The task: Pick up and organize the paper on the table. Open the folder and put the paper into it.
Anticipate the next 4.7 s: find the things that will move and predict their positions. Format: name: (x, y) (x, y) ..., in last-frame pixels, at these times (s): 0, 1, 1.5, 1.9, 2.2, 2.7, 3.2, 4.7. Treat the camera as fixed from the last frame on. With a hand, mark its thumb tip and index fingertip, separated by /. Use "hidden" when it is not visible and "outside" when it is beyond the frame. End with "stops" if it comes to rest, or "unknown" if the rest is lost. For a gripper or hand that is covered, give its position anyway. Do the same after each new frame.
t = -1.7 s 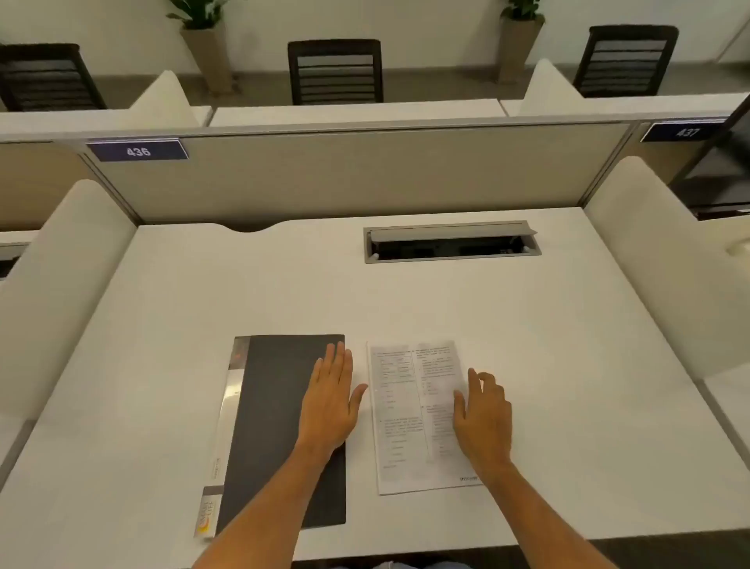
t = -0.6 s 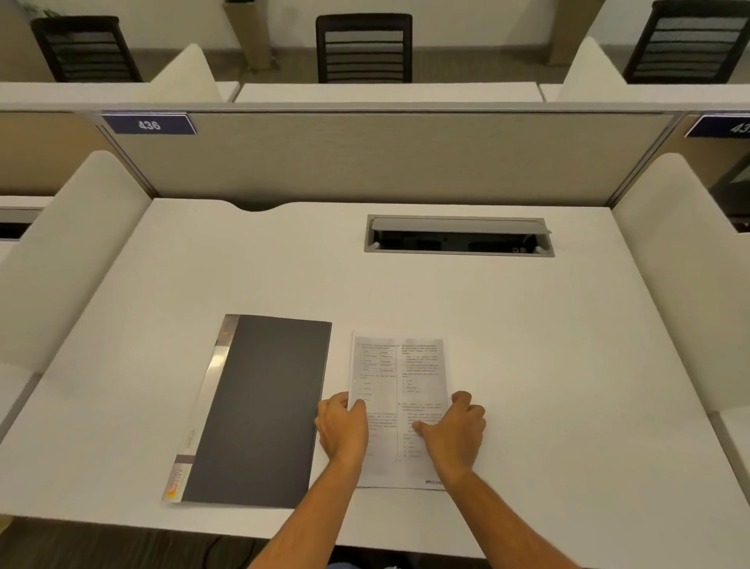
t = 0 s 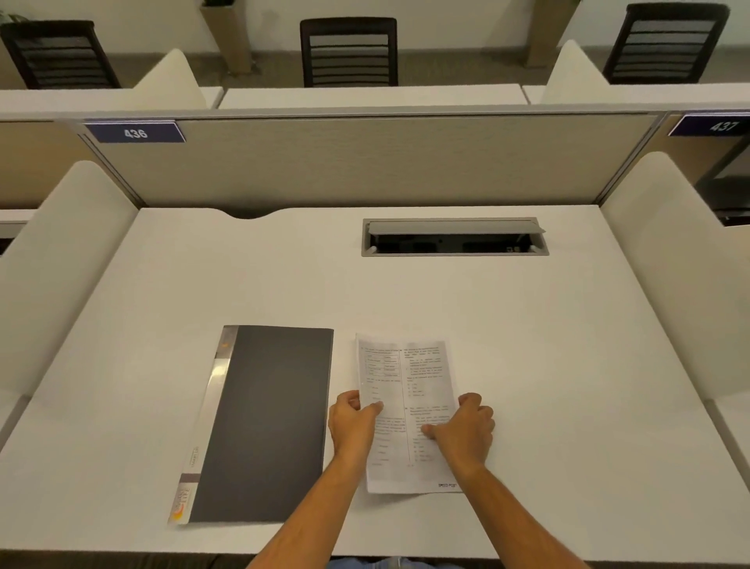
stack of printed papers: (408, 414) (412, 364) (419, 391) (401, 384) (378, 409) (365, 410) (386, 413) (287, 414)
dark gray clip folder: (260, 421) (260, 421) (260, 421) (260, 421) (260, 421) (260, 421) (266, 421) (192, 419)
left hand: (378, 404)/(363, 394) (383, 387)/(378, 361) (384, 401)/(391, 381) (371, 388)/(380, 388) (346, 399)/(352, 394) (256, 446)/(255, 423) (244, 532)/(244, 476) (150, 471)/(143, 469)
right hand: (422, 426)/(460, 406) (433, 375)/(437, 358) (434, 396)/(437, 388) (433, 398)/(430, 397) (407, 406)/(412, 391) (396, 406)/(401, 388) (412, 420)/(422, 398) (316, 410)/(319, 394)

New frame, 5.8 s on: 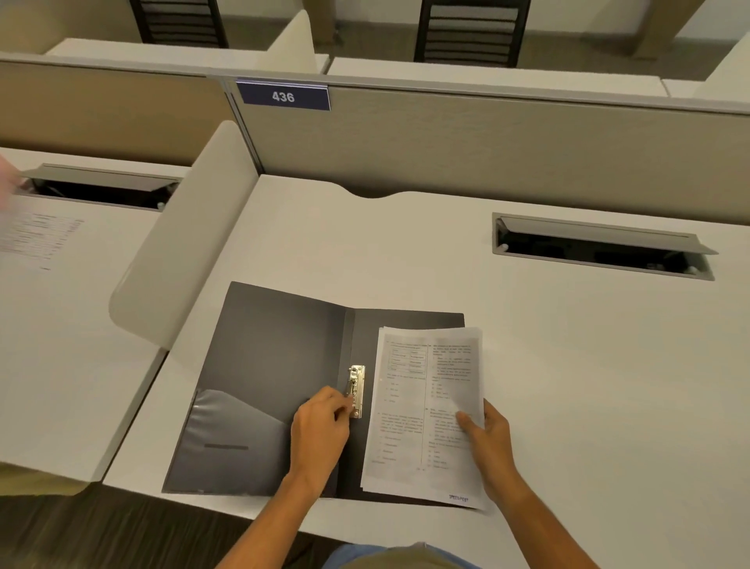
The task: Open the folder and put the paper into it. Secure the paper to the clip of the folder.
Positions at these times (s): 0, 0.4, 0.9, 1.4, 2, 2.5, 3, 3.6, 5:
stack of printed papers: (427, 413) (424, 413) (427, 410) (414, 398) (409, 400) (411, 404) (407, 402) stops
left hand: (350, 412)/(351, 407) (348, 355)/(353, 351) (350, 426)/(348, 405) (372, 477)/(345, 415) (365, 479)/(349, 425) (366, 481)/(359, 437) (366, 483)/(351, 434) (367, 489)/(347, 442) (366, 486)/(353, 449)
right hand: (457, 411)/(459, 397) (458, 410)/(459, 398) (460, 407)/(462, 392) (445, 393)/(447, 378) (435, 393)/(438, 381) (442, 401)/(446, 386) (431, 393)/(454, 379) (453, 392)/(456, 394) (395, 448)/(394, 383)

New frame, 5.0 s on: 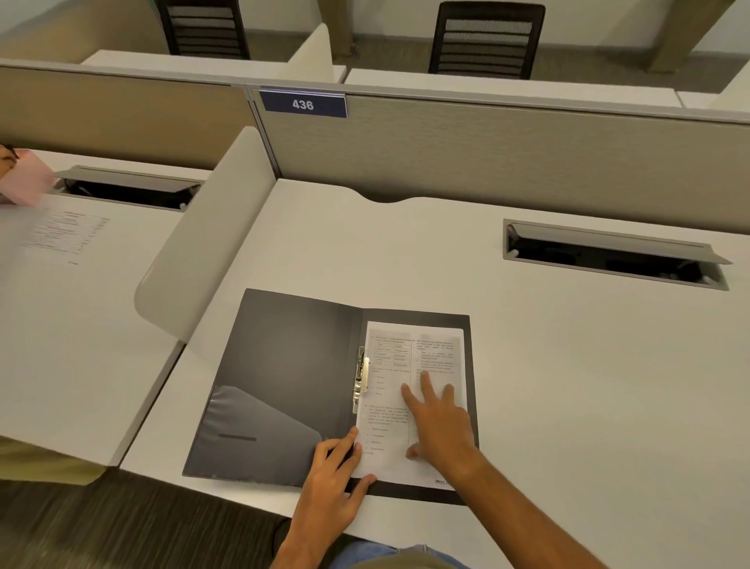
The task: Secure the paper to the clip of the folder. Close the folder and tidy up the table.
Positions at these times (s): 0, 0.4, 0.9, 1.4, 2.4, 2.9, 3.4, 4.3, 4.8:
dark gray clip folder: (347, 399) (346, 397) (344, 397) (344, 397) (346, 398) (345, 399) (345, 398) (413, 402) (418, 397)
left hand: (374, 481)/(361, 445) (374, 457)/(362, 444) (401, 463)/(401, 427) (356, 349)/(362, 336) (351, 420)/(353, 413) (356, 413)/(354, 418) (229, 414)/(192, 395) (393, 447)/(382, 414) (398, 474)/(394, 414)
right hand: (402, 445)/(403, 381) (403, 445)/(403, 381) (402, 448)/(404, 382) (403, 446)/(404, 381) (403, 444)/(404, 381) (403, 444)/(405, 381) (402, 445)/(405, 379) (474, 389)/(459, 388) (422, 480)/(433, 420)

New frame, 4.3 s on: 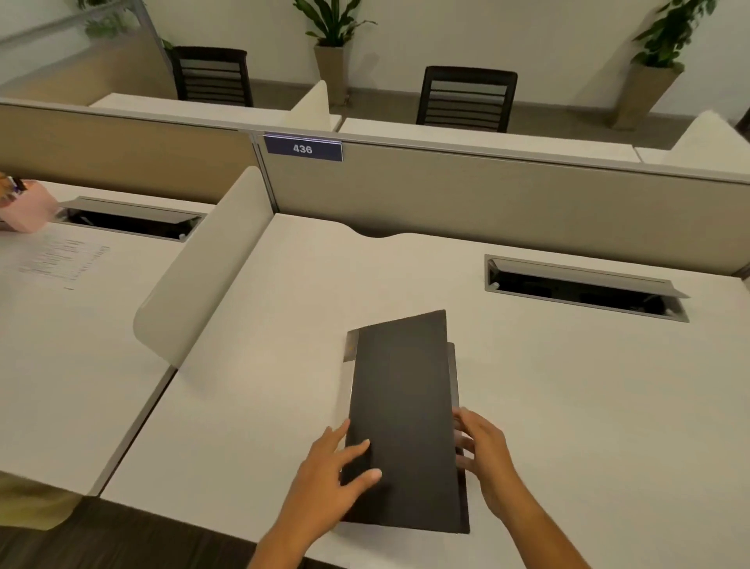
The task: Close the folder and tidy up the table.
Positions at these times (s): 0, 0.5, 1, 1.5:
dark gray clip folder: (401, 425) (406, 422) (421, 359) (428, 308)
left hand: (381, 467)/(371, 436) (386, 500)/(382, 438) (398, 417)/(395, 369) (406, 352)/(401, 315)
right hand: (458, 411)/(445, 412) (410, 506)/(420, 444) (419, 432)/(432, 379) (420, 363)/(438, 323)

